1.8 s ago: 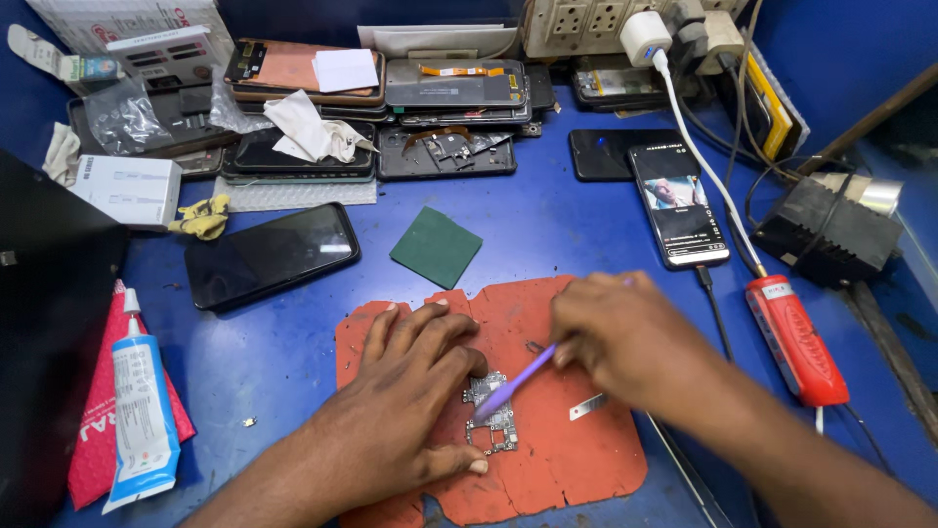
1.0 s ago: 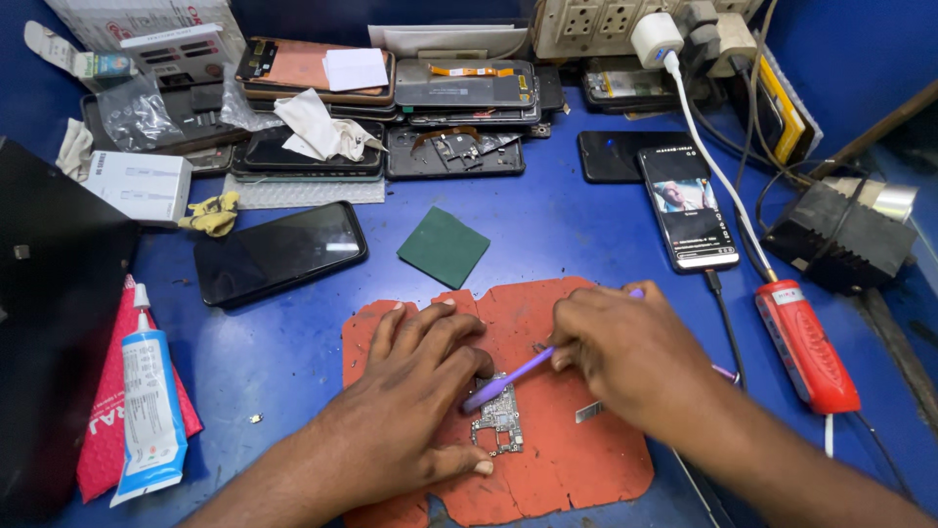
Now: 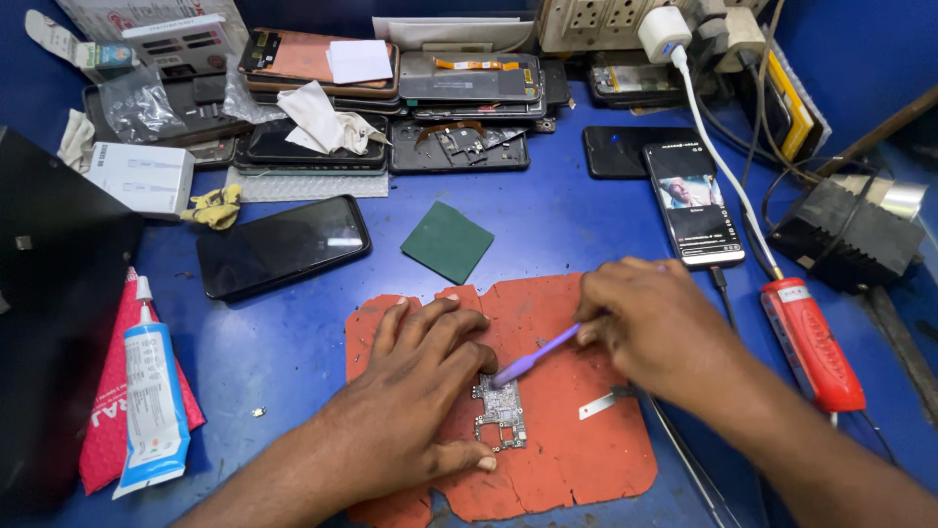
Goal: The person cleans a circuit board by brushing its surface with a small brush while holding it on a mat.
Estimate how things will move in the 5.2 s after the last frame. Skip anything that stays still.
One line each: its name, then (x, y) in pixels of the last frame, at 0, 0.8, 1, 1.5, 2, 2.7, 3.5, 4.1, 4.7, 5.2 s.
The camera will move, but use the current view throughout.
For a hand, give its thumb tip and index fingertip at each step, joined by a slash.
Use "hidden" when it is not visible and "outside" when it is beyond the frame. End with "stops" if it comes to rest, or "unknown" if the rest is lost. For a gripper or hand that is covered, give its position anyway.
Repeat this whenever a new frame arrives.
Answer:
purple toothbrush: (548, 349) (543, 372) (529, 386) (546, 373) (558, 365) (536, 381) (550, 347) (541, 350) (549, 348) (531, 369)
right hand: (585, 324)/(589, 328) (583, 356)/(583, 351) (577, 357)/(578, 355) (585, 355)/(585, 343) (583, 357)/(593, 348) (581, 357)/(588, 350) (584, 327)/(589, 329) (580, 329)/(583, 329) (581, 329)/(587, 331) (575, 356)/(573, 357)

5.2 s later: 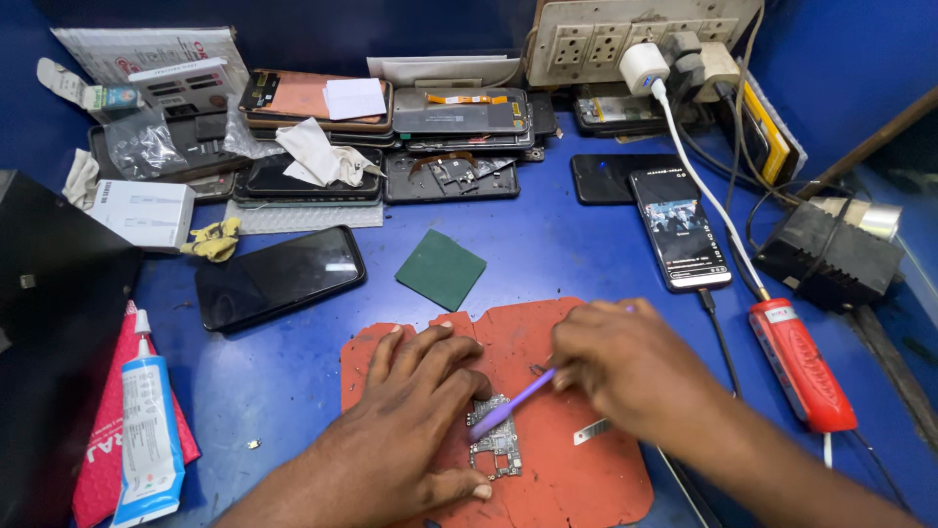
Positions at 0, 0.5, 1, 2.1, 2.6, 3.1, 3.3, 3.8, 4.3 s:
purple toothbrush: (528, 392) (519, 400) (546, 370) (534, 393) (523, 412) (548, 375) (539, 398) (525, 410) (549, 376)
right hand: (571, 378)/(568, 378) (580, 371)/(566, 368) (577, 355)/(577, 355) (575, 382)/(572, 380) (575, 378)/(561, 370) (577, 355)/(579, 350) (576, 389)/(568, 378) (566, 382)/(561, 367) (572, 374)/(574, 352)

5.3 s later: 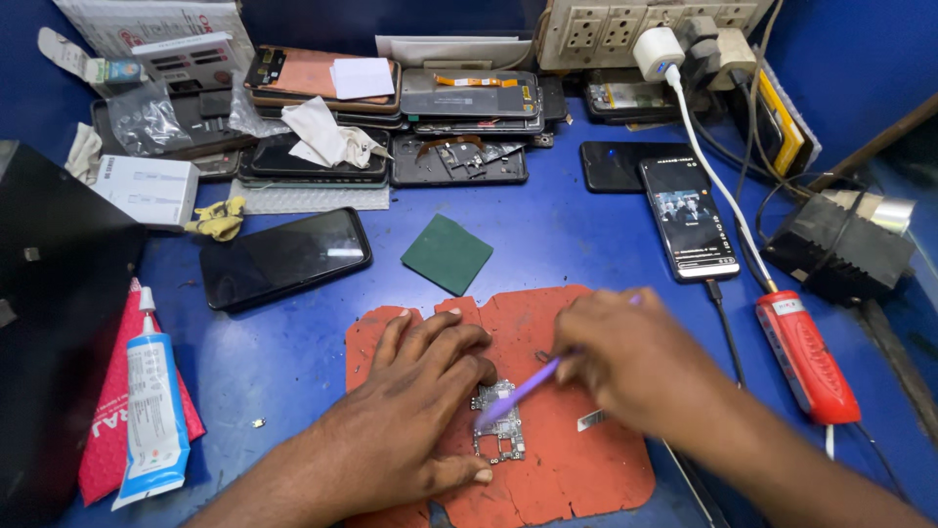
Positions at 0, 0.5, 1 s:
purple toothbrush: (532, 381) (557, 354) (536, 393)
right hand: (572, 357)/(575, 348) (581, 353)/(580, 335) (575, 377)/(568, 367)

